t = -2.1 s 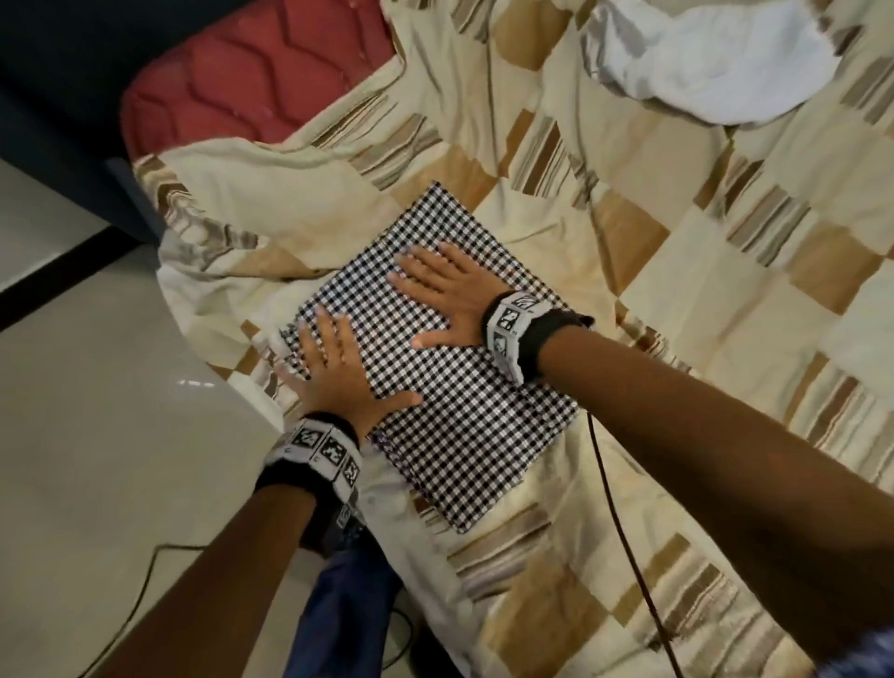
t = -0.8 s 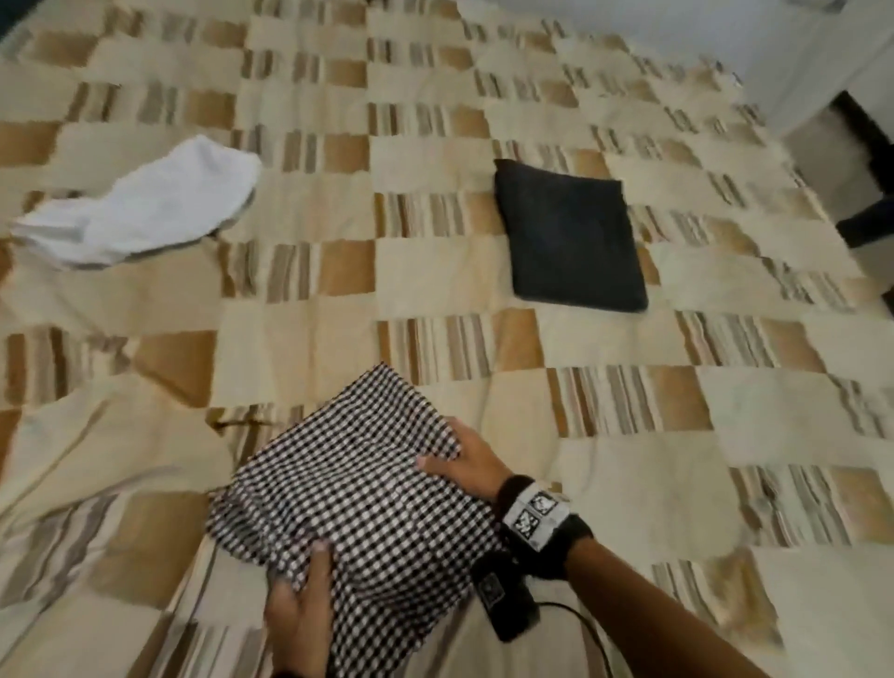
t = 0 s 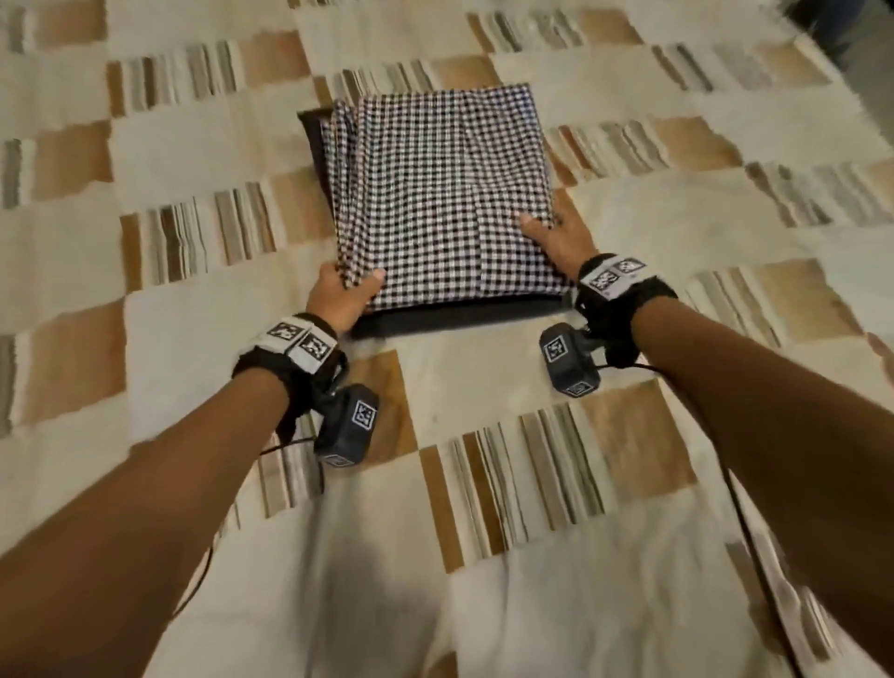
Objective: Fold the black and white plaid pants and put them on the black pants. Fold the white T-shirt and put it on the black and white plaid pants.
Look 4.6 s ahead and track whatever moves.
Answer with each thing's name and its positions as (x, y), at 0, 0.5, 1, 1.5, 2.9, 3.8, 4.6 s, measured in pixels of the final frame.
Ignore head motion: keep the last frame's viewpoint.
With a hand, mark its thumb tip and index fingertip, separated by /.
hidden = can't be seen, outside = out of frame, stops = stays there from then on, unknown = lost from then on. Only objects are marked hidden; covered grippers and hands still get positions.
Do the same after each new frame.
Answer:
black and white plaid pants: (440, 199) (420, 204) (401, 192) stops
left hand: (382, 268)/(347, 266) (382, 306)/(323, 276) (14, 491)/outside outside unknown
right hand: (510, 215)/(534, 204) (449, 242)/(498, 186) (220, 318)/(250, 246) outside unknown

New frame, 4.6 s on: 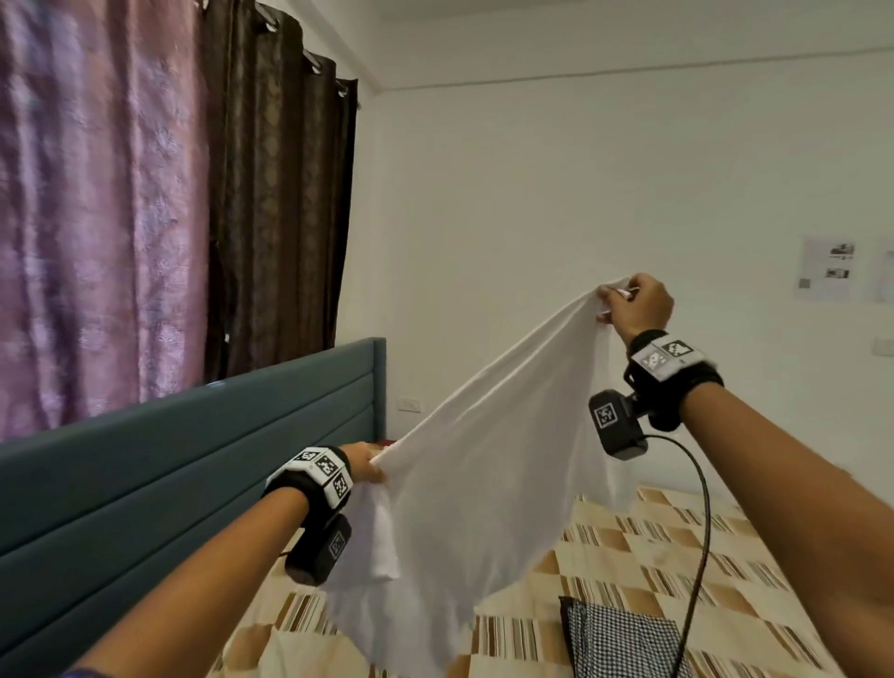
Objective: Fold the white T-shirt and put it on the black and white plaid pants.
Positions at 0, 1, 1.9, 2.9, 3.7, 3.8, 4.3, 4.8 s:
white T-shirt: (482, 482) (446, 572) (439, 575) outside outside outside (452, 541) (465, 587)
left hand: (383, 473)/(376, 468) (476, 443)/(451, 454) (483, 464)/(470, 465) outside outside (374, 664)/(362, 669) (417, 461)/(410, 455) (418, 416)/(418, 419)
right hand: (603, 288)/(616, 298) (463, 439)/(480, 449) (441, 454)/(460, 473) outside outside (416, 644)/(416, 632) (499, 434)/(509, 438) (549, 453)/(541, 449)

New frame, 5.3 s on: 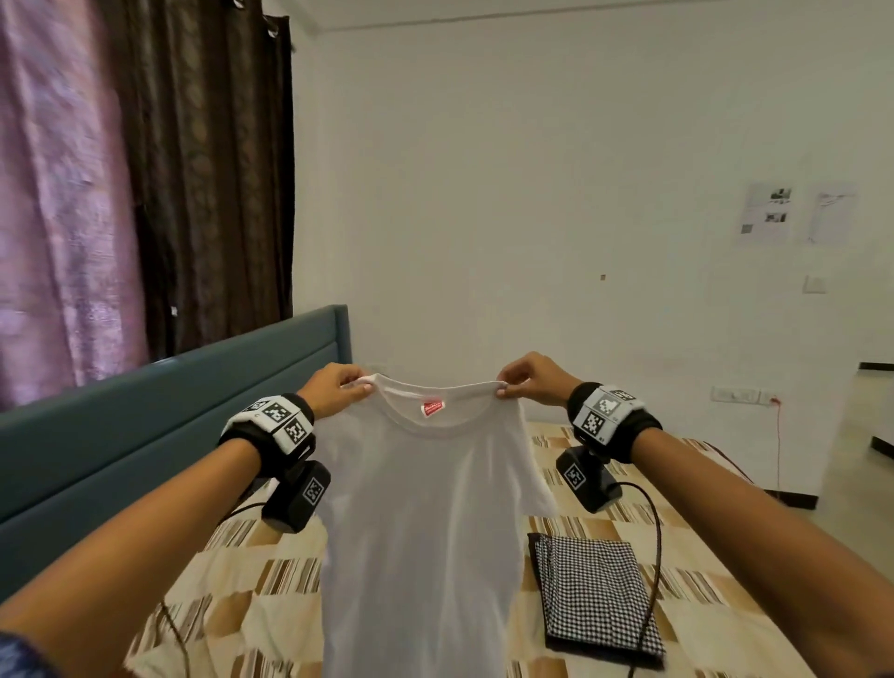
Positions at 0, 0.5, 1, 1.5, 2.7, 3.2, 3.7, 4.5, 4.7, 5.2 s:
white T-shirt: (423, 531) (438, 529) (435, 512) (434, 530) (443, 509) (422, 527) (247, 566) outside outside outside
left hand: (370, 386)/(367, 392) (368, 397)/(361, 405) (366, 372)/(369, 378) (429, 391)/(422, 403) (395, 476)/(402, 455) (336, 477)/(345, 477) (215, 551)/(208, 534) outside outside outside
right hand: (496, 393)/(498, 394) (503, 401)/(504, 407) (503, 383)/(502, 387) (442, 397)/(452, 401) (443, 391)/(451, 392) (436, 425)/(445, 422) (344, 484)/(340, 481) outside outside outside

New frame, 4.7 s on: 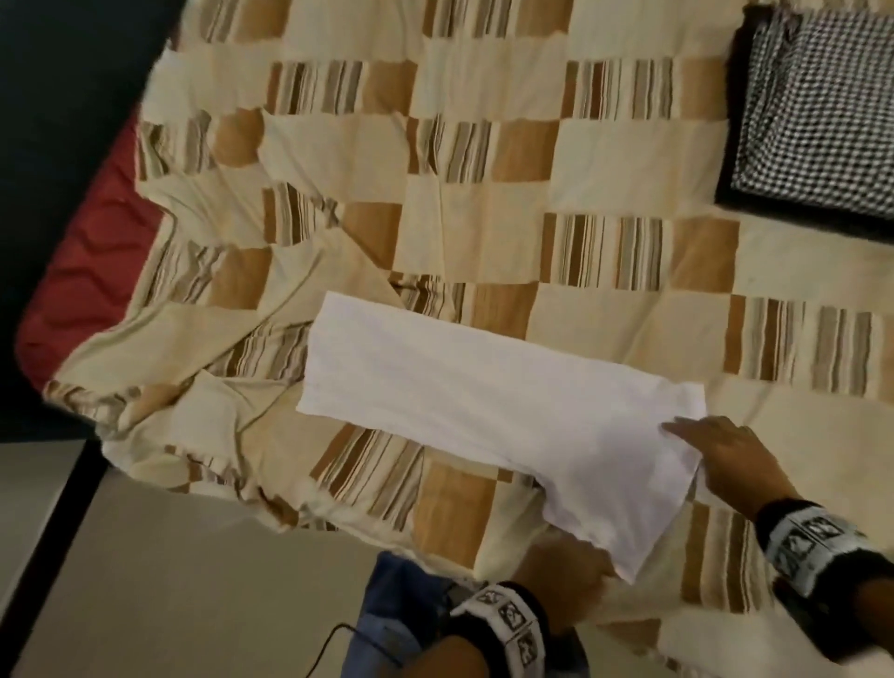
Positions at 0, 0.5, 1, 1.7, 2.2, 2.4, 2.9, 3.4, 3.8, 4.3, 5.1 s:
white T-shirt: (517, 412) (503, 402) (494, 403) (489, 408) (482, 404) (486, 397) (481, 405) (478, 406) (484, 403) (481, 385) (483, 385)
left hand: (598, 569)/(597, 568) (316, 391)/(307, 382) (305, 371)/(302, 378) (289, 388)/(288, 390) (405, 417)/(425, 397) (479, 454)/(492, 432) (549, 458)/(534, 438) (599, 450)/(586, 407) (392, 329)/(396, 317) (346, 286)/(349, 276) (375, 370)/(358, 333)
right hand: (727, 505)/(674, 454) (432, 445)/(429, 427) (433, 445)/(429, 421) (427, 465)/(419, 444) (535, 506)/(558, 467) (578, 535)/(585, 491) (648, 484)/(639, 477) (699, 393)/(705, 398) (692, 380)/(686, 389) (709, 379)/(717, 384) (651, 436)/(687, 407)

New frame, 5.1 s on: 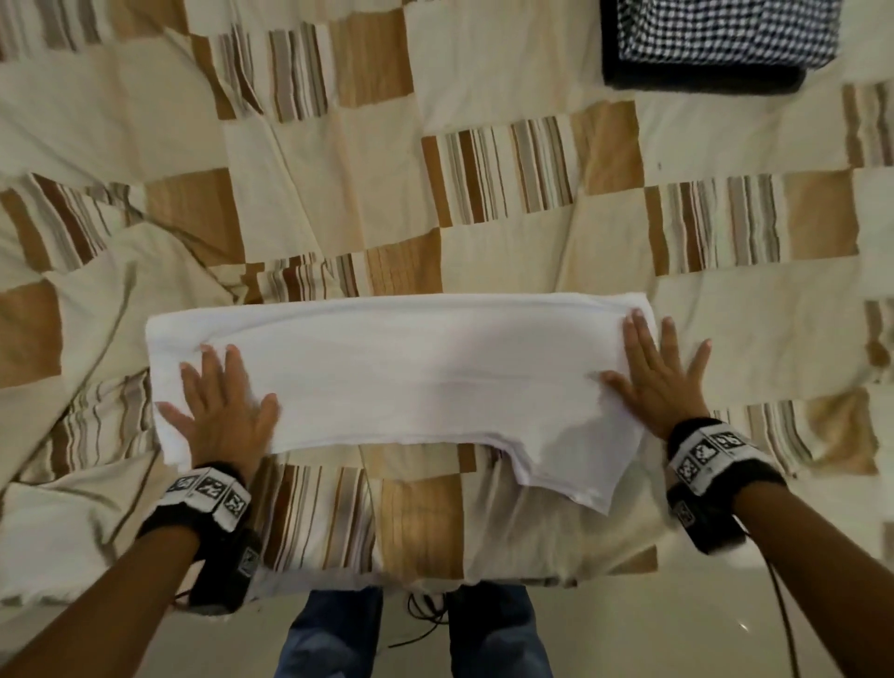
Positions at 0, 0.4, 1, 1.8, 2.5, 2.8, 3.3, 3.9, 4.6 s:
white T-shirt: (412, 370) (412, 371) (407, 370) (400, 368) (396, 366) (335, 373) (330, 368) (332, 367) (337, 371)
left hand: (271, 397)/(232, 356) (499, 484)/(538, 456) (500, 350)/(489, 332) (523, 390)/(528, 336) (449, 387)/(452, 355) (348, 400)/(357, 369) (429, 397)/(410, 351) (525, 402)/(532, 427) (451, 401)/(454, 405)
right hand: (606, 368)/(629, 322) (637, 465)/(582, 426) (622, 332)/(617, 337) (630, 292)/(631, 272) (595, 356)/(607, 329) (422, 373)/(446, 345) (437, 379)/(448, 332) (503, 290)/(499, 293) (478, 320)/(504, 327)

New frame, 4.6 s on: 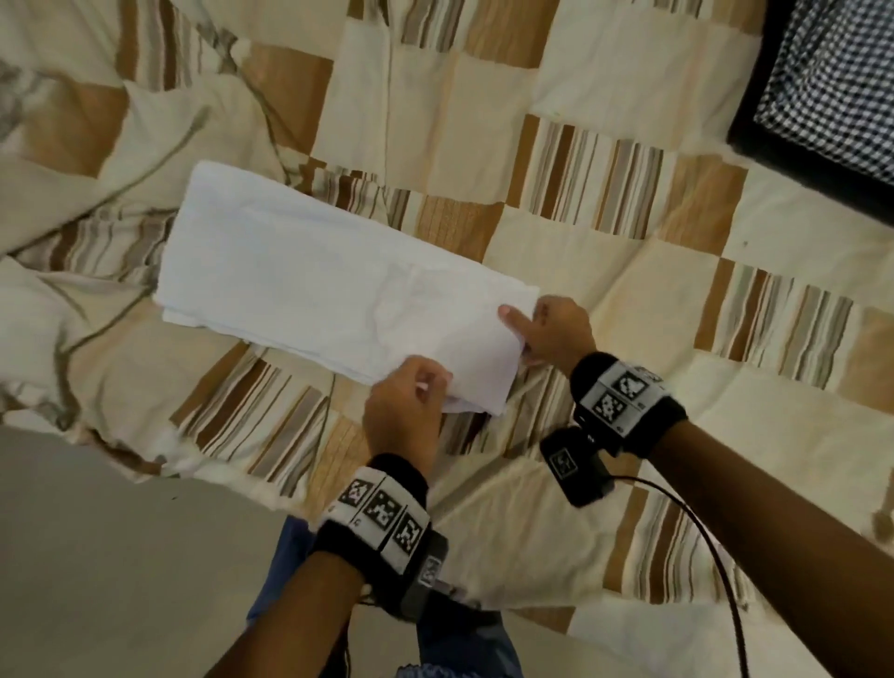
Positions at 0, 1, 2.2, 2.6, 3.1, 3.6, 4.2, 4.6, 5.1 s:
white T-shirt: (346, 289) (280, 277) (271, 274) (276, 265) (273, 268) (276, 262) (274, 270) (593, 222) outside
left hand: (441, 367)/(441, 373) (173, 281)/(179, 280) (172, 290)/(178, 306) (329, 354)/(314, 381) (293, 357)/(296, 382) (297, 334)/(250, 301) (244, 289)/(214, 288) (564, 206)/(541, 152) outside
right hand: (502, 306)/(523, 325) (227, 195)/(245, 193) (229, 145)/(234, 157) (365, 214)/(363, 215) (352, 198)/(353, 193) (283, 266)/(293, 212) (269, 230)/(288, 189) (666, 191)/(686, 159) outside

